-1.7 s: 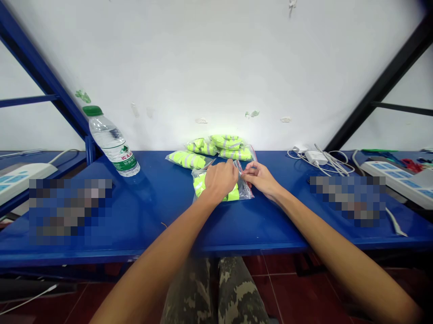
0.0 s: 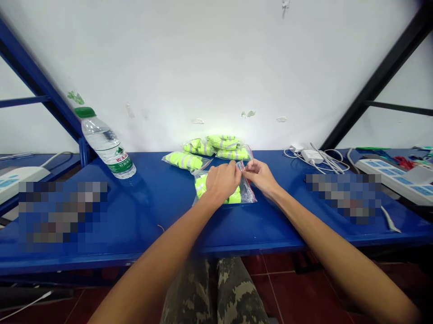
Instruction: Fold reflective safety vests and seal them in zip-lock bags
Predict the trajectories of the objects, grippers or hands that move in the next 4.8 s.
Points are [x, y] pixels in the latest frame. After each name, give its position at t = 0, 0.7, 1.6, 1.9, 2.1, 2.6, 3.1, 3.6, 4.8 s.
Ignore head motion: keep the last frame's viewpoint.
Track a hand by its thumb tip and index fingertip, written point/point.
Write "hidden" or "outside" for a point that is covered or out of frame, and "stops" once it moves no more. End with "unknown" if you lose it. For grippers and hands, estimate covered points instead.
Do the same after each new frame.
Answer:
neon yellow reflective vest: [218, 188] [216, 187] [214, 186] [214, 185] [213, 184] [211, 184] [210, 183] stops
clear zip-lock bag: [225, 187] [222, 185] [220, 183] [219, 182] [217, 181] [216, 181] [214, 180] stops
left hand: [237, 168]/[233, 171] [232, 165]/[230, 168] [229, 162]/[227, 167] [228, 162]/[226, 166] [226, 161]/[224, 165] [224, 160]/[222, 164] [221, 159]/[220, 164] [219, 158]/[218, 161] [217, 154]/[216, 164]
right hand: [238, 173]/[250, 169] [238, 176]/[246, 171] [235, 177]/[243, 171] [236, 174]/[243, 172] [235, 176]/[242, 173] [237, 181]/[243, 171] [239, 184]/[243, 171] [238, 183]/[242, 172] [238, 175]/[242, 169]

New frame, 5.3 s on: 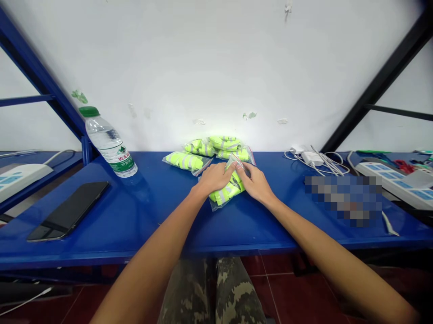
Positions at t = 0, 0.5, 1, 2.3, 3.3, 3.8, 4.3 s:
neon yellow reflective vest: [225, 187] [228, 189] [234, 171] [233, 167] [230, 165] stops
clear zip-lock bag: [225, 186] [228, 187] [234, 171] [234, 165] [232, 162] stops
left hand: [237, 163]/[228, 175] [237, 162]/[231, 175] [205, 154]/[202, 149] [234, 167]/[233, 167] [245, 174]/[244, 180] [244, 171]/[242, 179] [243, 167]/[241, 174]
right hand: [239, 167]/[236, 165] [239, 166]/[240, 176] [243, 165]/[248, 158] [251, 171]/[254, 167] [247, 163]/[250, 169] [243, 172]/[244, 181] [245, 173]/[245, 182]

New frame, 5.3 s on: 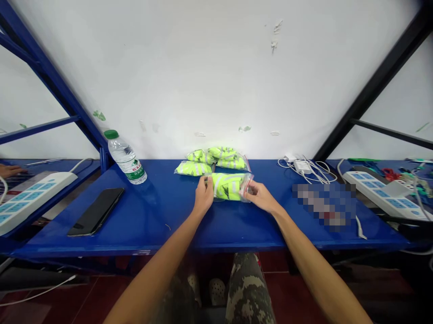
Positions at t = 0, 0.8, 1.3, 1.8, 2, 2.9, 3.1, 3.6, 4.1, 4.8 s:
neon yellow reflective vest: [228, 187] [236, 172] [249, 166] [256, 173] [248, 176] [236, 184] [234, 190] [232, 191] [235, 197] [243, 192]
clear zip-lock bag: [229, 187] [182, 203] [176, 209] stops
left hand: [210, 178]/[212, 180] [166, 186]/[156, 174] [183, 183]/[178, 180] [234, 180]/[240, 174] [226, 174]/[233, 165] [224, 171]/[220, 170] [224, 171]/[220, 170] [220, 186]/[224, 172] [234, 170]/[230, 167] [217, 161]/[216, 163]
right hand: [239, 193]/[239, 191] [256, 162]/[256, 168] [256, 141]/[256, 142] [284, 161]/[282, 157] [283, 162]/[287, 170] [241, 162]/[237, 168] [232, 175]/[232, 167] [241, 174]/[246, 168] [235, 181]/[235, 178] [252, 170]/[255, 156]

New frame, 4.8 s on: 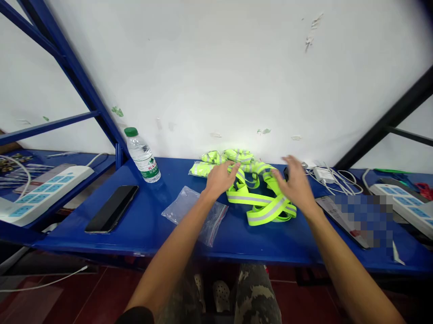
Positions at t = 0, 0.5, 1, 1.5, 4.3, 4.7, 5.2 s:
neon yellow reflective vest: [262, 198] [275, 188] [310, 199] stops
neon yellow reflective vest: [204, 169] [202, 169] [205, 174] [203, 172] [254, 181] [255, 175] [261, 187]
clear zip-lock bag: [206, 170] [205, 170] [207, 175] [206, 173] [195, 196] stops
left hand: [238, 164]/[235, 166] [215, 167]/[217, 168] [226, 176]/[226, 179] [221, 180]/[222, 182] [247, 159]/[246, 157] [255, 165]/[250, 165] [259, 164]/[258, 166]
right hand: [275, 175]/[278, 161] [259, 184]/[256, 164] [228, 179]/[229, 178] [222, 177]/[226, 177] [253, 182]/[257, 176] [275, 172]/[280, 173] [264, 178]/[266, 168]

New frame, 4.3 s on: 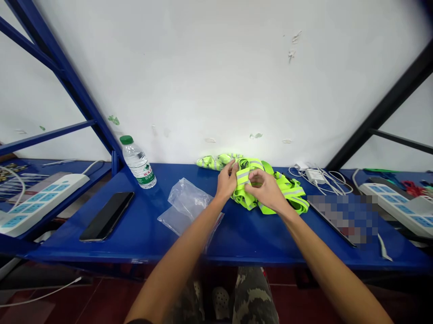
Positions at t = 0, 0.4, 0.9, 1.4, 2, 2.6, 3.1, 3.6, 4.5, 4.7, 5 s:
clear zip-lock bag: [189, 222] [189, 222] [189, 222] [189, 222] [189, 222] [198, 226] [189, 226] [187, 230] stops
neon yellow reflective vest: [247, 184] [248, 178] [258, 191] [259, 192] [263, 193] [254, 191] [265, 199] stops
clear zip-lock bag: [189, 201] [189, 201] [189, 201] [189, 201] [189, 201] [198, 216] [193, 219] [189, 219] stops
neon yellow reflective vest: [238, 170] [238, 170] [238, 170] [238, 170] [238, 170] [238, 170] [238, 170] [239, 172] [235, 193] stops
clear zip-lock bag: [239, 170] [239, 170] [239, 170] [239, 170] [239, 170] [239, 170] [239, 170] [240, 169] [240, 195] stops
left hand: [239, 163]/[239, 161] [246, 169]/[242, 169] [250, 168]/[250, 170] [255, 166]/[247, 164] [257, 167]/[254, 170] [202, 199]/[196, 179] [211, 211]/[204, 198] [234, 170]/[232, 173] [254, 191]/[253, 197] [258, 195]/[255, 201] [262, 198]/[257, 205]
right hand: [245, 185]/[249, 180] [266, 176]/[270, 176] [256, 181]/[257, 171] [252, 180]/[254, 177] [255, 183]/[260, 174] [248, 192]/[247, 187] [249, 162]/[252, 161] [244, 167]/[247, 156] [252, 194]/[256, 185] [255, 193]/[257, 190] [257, 196]/[258, 196]

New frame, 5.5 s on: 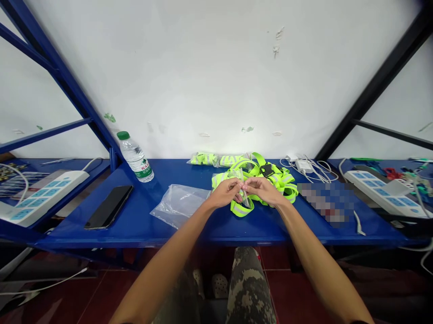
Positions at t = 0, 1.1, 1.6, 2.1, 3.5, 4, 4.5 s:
neon yellow reflective vest: [225, 183] [223, 184] [223, 184] [228, 185] [235, 165] [239, 173] [244, 173]
clear zip-lock bag: [229, 184] [227, 185] [228, 185] [232, 186] [176, 190] stops
left hand: [247, 184]/[243, 190] [246, 186]/[242, 193] [243, 188]/[239, 192] [243, 179]/[241, 184] [236, 153]/[236, 153] [239, 158]/[242, 164] [246, 170]/[245, 163]
right hand: [243, 190]/[245, 190] [244, 190]/[245, 188] [246, 190]/[247, 189] [245, 186]/[244, 191] [241, 180]/[245, 169] [260, 178]/[251, 174] [255, 168]/[252, 166]

